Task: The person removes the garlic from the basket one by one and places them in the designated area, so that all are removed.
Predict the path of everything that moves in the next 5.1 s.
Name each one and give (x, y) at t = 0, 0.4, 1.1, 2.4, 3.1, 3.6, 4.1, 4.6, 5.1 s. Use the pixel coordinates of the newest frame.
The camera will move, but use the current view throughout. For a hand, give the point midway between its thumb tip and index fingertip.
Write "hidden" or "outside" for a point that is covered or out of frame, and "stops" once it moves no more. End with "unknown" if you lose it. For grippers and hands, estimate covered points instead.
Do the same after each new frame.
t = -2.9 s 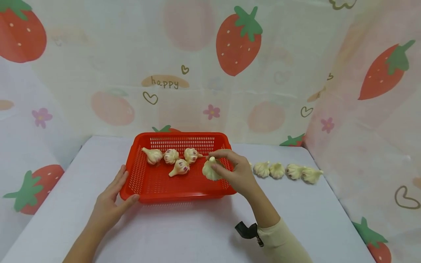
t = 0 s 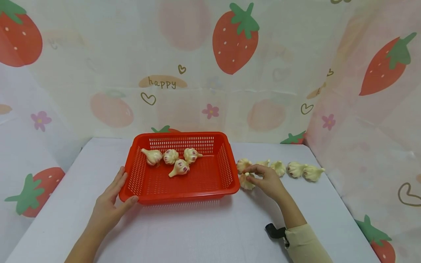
right hand: (240, 172) (239, 174) (240, 172) (213, 160) (179, 159) (169, 161) (174, 163) stops

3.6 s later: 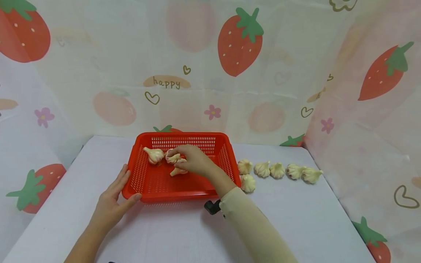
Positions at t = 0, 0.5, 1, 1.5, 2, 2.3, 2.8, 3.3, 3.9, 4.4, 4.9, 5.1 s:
white garlic bulb: (181, 168) (181, 168) (180, 167) (181, 169) (180, 166) (180, 166) (180, 164) (185, 161) (203, 165) (224, 167) (247, 170) (253, 169)
right hand: (172, 160) (176, 162) (177, 163) (176, 165) (176, 164) (176, 166) (172, 165) (177, 161) (199, 159) (224, 163) (247, 165) (252, 163)

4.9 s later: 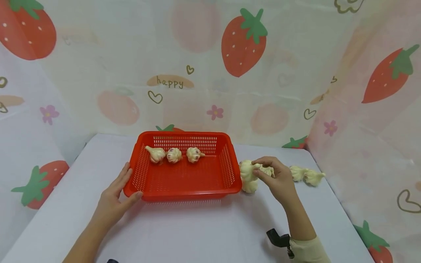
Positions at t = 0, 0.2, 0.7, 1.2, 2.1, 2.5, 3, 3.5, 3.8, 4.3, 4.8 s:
white garlic bulb: (248, 171) (254, 169) (265, 171) (268, 175) (267, 184) stops
right hand: (248, 165) (253, 163) (266, 165) (268, 169) (265, 177) (264, 179) (265, 177) (265, 173) (264, 172) (253, 166) (225, 152)

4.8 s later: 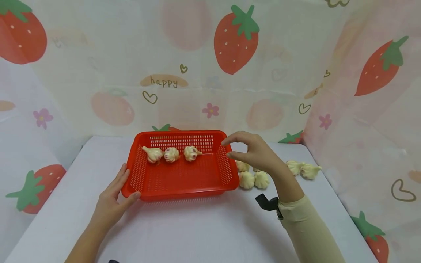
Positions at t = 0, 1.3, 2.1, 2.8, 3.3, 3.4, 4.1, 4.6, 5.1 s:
white garlic bulb: (154, 154) (154, 154) (154, 154) (153, 155) (153, 156) (154, 156) (155, 143) (159, 132) (179, 139)
right hand: (221, 149) (156, 133) (148, 141) unknown

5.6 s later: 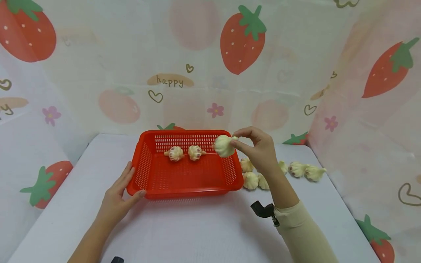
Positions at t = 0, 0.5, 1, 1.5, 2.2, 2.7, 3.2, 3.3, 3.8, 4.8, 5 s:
white garlic bulb: (224, 146) (254, 155) (270, 165) (283, 171) (284, 179) (284, 182) stops
right hand: (228, 139) (257, 150) (273, 160) (285, 163) (285, 171) (284, 174) (285, 174) (285, 174) (286, 173) (276, 153) (263, 145)

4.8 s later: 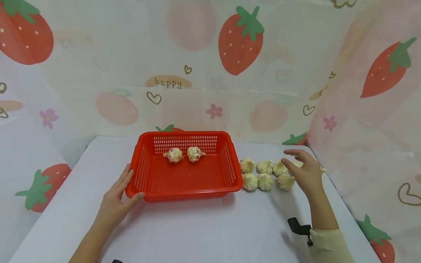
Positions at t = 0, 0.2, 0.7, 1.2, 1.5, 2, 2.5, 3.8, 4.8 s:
right hand: (275, 154) (262, 146) (229, 131) (207, 129) (202, 131) (198, 137) (195, 144) (196, 155) (198, 149)

